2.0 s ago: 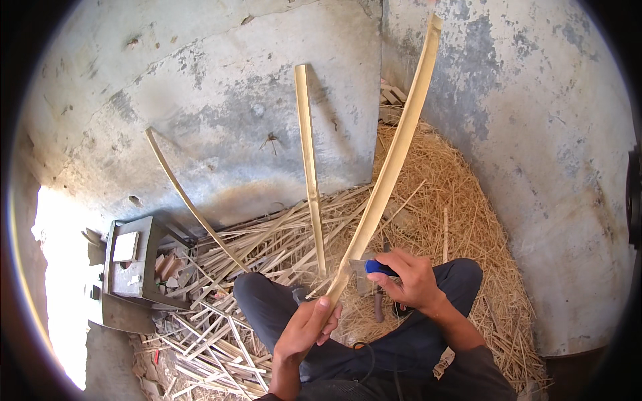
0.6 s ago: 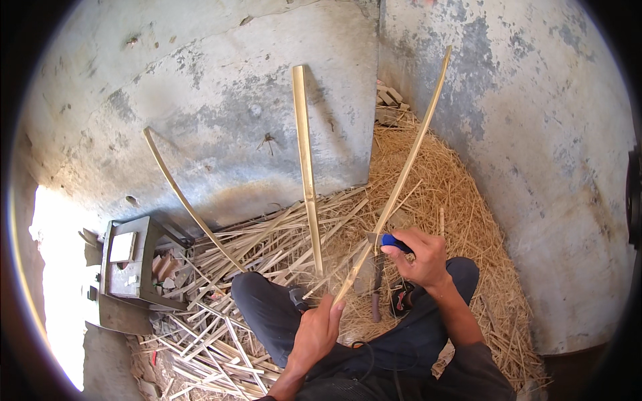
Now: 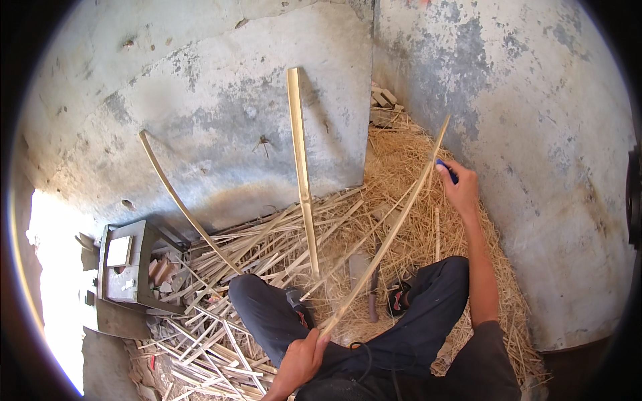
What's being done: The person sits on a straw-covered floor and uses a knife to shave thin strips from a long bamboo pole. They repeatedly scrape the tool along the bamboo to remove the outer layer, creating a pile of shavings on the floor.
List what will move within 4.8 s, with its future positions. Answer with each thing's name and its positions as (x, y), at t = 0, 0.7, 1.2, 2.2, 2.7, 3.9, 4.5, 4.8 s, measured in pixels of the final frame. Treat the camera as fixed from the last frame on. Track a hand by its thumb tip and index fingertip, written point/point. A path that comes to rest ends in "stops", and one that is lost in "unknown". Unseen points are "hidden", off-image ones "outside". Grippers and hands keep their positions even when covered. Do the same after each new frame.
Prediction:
long split bamboo slat: (379, 256) (368, 258) (363, 262) (359, 259) (315, 269) (281, 248) (308, 215) (315, 212)
blue utility knife: (447, 170) (440, 156) (434, 153) (428, 169) (428, 182) (366, 322) stops
machete: (375, 281) (375, 281) (375, 281) (375, 281) (375, 281) (375, 281) (387, 272) (390, 275)
left hand: (326, 337)/(317, 341) (312, 341)/(306, 349) (306, 341)/(301, 348) (290, 341)/(293, 357) (263, 317)/(249, 321) (278, 254)/(273, 245) (295, 207)/(296, 207) (302, 201)/(302, 199)
right hand: (437, 166)/(440, 165) (434, 150)/(438, 149) (430, 148)/(433, 147) (427, 155)/(424, 166) (416, 169)/(417, 177) (363, 299)/(369, 303) (361, 302)/(363, 300) (365, 283)/(384, 266)

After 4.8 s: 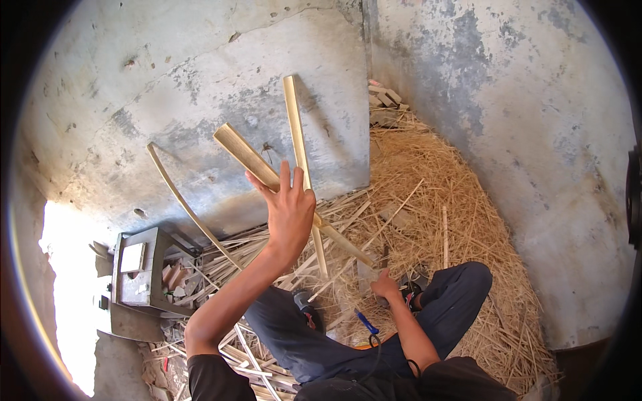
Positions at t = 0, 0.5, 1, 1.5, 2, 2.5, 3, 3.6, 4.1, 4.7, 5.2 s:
long split bamboo slat: (313, 216) (320, 192) (341, 185) (340, 186) (332, 188) (338, 188) (342, 186) (345, 190) (339, 191) (338, 186) (345, 194)
machete: (373, 275) (422, 272) (410, 221) (379, 225) (422, 209) (427, 204) (413, 205) (364, 221) (368, 245) (376, 211) (360, 212)
left hand: (300, 205)/(300, 203) (319, 183)/(338, 171) (337, 167)/(310, 161) (292, 85)/(331, 114) (275, 86)/(303, 125) (290, 85)/(316, 129) (296, 84)/(322, 126) (298, 85)/(325, 129) (292, 88)/(319, 132) (290, 83)/(315, 122) (299, 85)/(323, 121)
right hand: (371, 284)/(391, 267) (454, 297)/(453, 279) (398, 275)/(394, 264) (371, 281)/(368, 272) (419, 262)/(394, 265) (407, 265)/(392, 264) (400, 259)/(388, 262) (365, 258)/(362, 264) (375, 269)/(372, 277) (379, 259)/(374, 266) (360, 265)/(359, 271)

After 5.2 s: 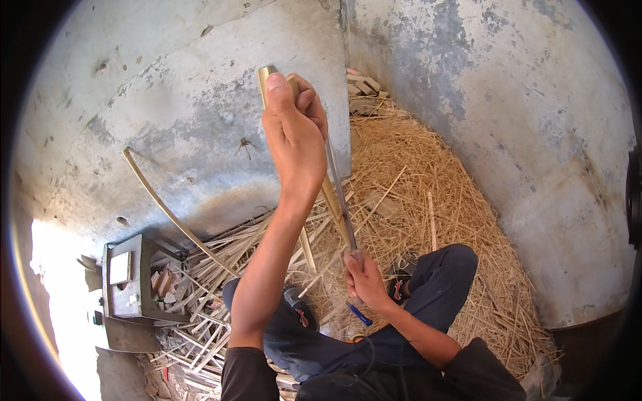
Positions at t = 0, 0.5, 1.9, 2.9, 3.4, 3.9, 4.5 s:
long split bamboo slat: (326, 188) (325, 189) (304, 182) (305, 186) (300, 183) (292, 180) (290, 183)
machete: (344, 211) (341, 211) (354, 245) (358, 252) (347, 238) (365, 257) (367, 258)
left hand: (271, 74)/(298, 112) (258, 76)/(295, 116) (238, 83)/(267, 115) (232, 83)/(267, 114) (227, 88)/(260, 119) (222, 87)/(258, 121) (186, 121)/(274, 91)
right hand: (347, 259)/(347, 264) (343, 256)/(343, 263) (353, 269)/(355, 267) (356, 276)/(355, 279) (348, 269)/(350, 265) (362, 279)/(363, 286) (362, 276)/(362, 284)

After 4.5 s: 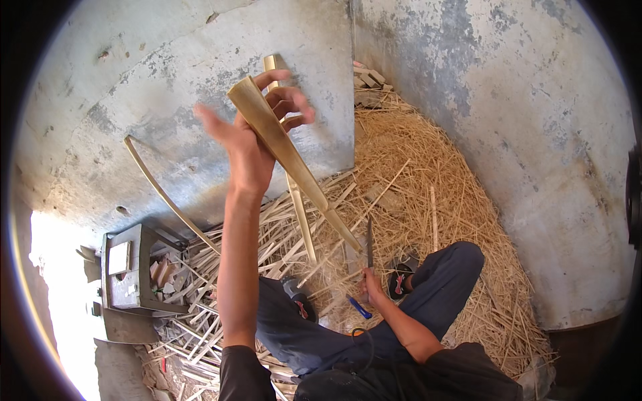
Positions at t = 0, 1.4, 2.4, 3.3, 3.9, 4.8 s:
long split bamboo slat: (298, 170) (300, 177) (291, 178) (275, 188) (278, 186) (279, 198)
left hand: (191, 103)/(284, 76) (298, 158)/(309, 193) (292, 149)/(298, 178) (255, 149)/(267, 173) (264, 149)/(275, 175) (269, 172)/(280, 193)

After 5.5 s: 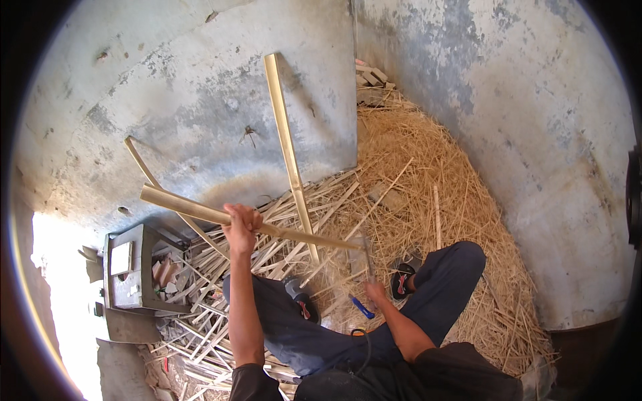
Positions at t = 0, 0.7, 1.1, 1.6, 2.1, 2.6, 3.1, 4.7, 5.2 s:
long split bamboo slat: (256, 227) (253, 237) (252, 249) (272, 267) (269, 265) (249, 263) (257, 268) (279, 244) (296, 236)
blue utility knife: (362, 307) (362, 307) (362, 307) (362, 307) (362, 307) (362, 307) (362, 307) hidden (423, 226)
machete: (368, 261) (366, 234) (395, 234) (312, 224) (373, 172) (397, 211) (373, 253) (363, 278) (363, 278)
left hand: (224, 204)/(243, 226) (210, 215)/(227, 231) (160, 239)/(181, 253) (142, 315)/(164, 321) (141, 336)/(159, 340) (134, 343)/(154, 341) (139, 339)/(159, 338) (162, 313)/(182, 313) (168, 286)/(196, 289)
right hand: (365, 281)/(365, 286) (363, 269)/(366, 273) (376, 262)/(382, 261) (362, 251)/(365, 244) (403, 220)/(408, 209) (379, 226)/(385, 235) (372, 280)/(379, 273) (353, 288)/(360, 272) (418, 209)/(405, 203)

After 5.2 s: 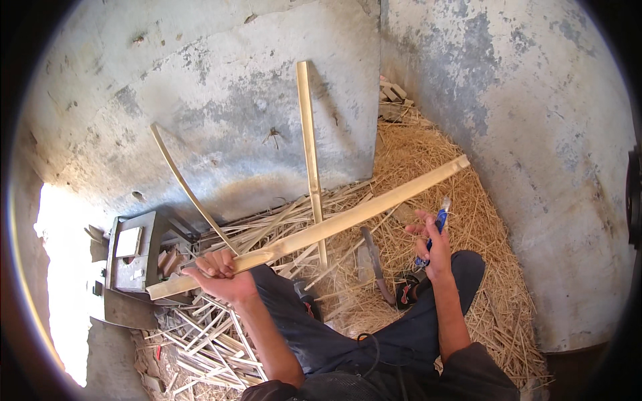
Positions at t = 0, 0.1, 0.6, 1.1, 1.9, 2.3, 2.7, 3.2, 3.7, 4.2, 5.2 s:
long split bamboo slat: (313, 235) (318, 238) (330, 242) (335, 243) (361, 244) (364, 231) (314, 213) (337, 191) (388, 181) (389, 176) (393, 177)
blue utility knife: (434, 233) (440, 229) (436, 213) (431, 215) (437, 187) (434, 183) (423, 204) (433, 176) (381, 251) (387, 249) (382, 251)
left hand: (180, 270)/(210, 276) (186, 267)/(219, 275) (194, 281)/(223, 289) (197, 289)/(222, 296) (307, 359)/(302, 329) (302, 317)/(295, 320) (293, 302)/(294, 309) (311, 286)/(319, 294) (335, 278)/(346, 285) (344, 282)/(343, 281) (345, 287)/(335, 284)
right hand: (429, 219)/(417, 213) (435, 213)/(424, 204) (423, 199)/(425, 197) (423, 201)/(421, 207) (427, 175)/(430, 181) (428, 163)/(425, 165) (423, 207)/(425, 206) (431, 167)/(419, 169) (374, 263)/(375, 243) stops

